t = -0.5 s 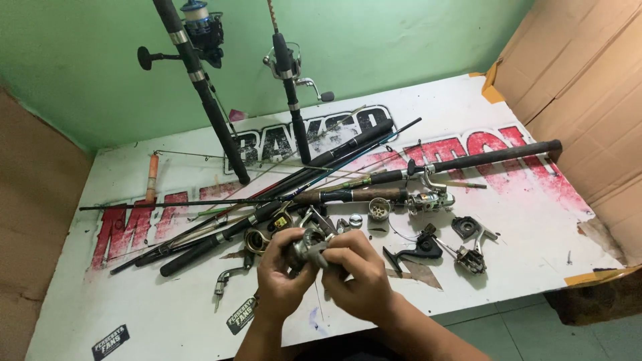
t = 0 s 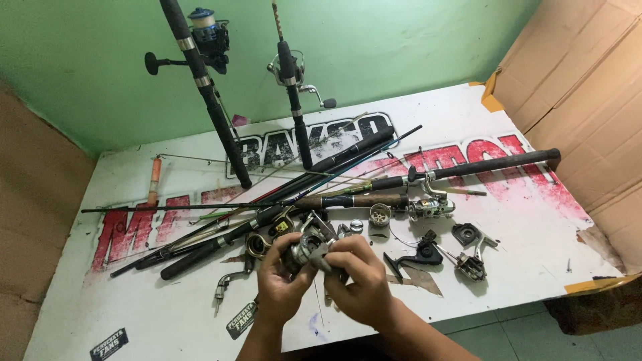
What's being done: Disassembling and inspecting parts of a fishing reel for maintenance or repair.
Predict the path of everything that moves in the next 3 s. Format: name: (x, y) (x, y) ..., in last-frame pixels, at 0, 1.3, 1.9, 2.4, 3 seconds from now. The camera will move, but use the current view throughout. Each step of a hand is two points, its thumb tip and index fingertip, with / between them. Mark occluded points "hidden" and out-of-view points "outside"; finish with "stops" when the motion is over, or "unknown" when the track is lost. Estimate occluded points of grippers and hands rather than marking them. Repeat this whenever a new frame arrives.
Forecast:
round metal reel rotor: (306, 253) (303, 270) (265, 264) (322, 269) (361, 254)
dark gray sandpaper piece: (321, 260) (312, 247) (407, 233) (353, 271) hidden
left hand: (312, 265)/(300, 237) (322, 280)/(315, 253) (270, 275)/(261, 244) (330, 287)/(306, 251) (329, 285)/(308, 248)
right hand: (328, 269)/(328, 257) (320, 264)/(321, 257) (416, 230)/(423, 227) (341, 279)/(344, 241) (354, 266)/(361, 240)

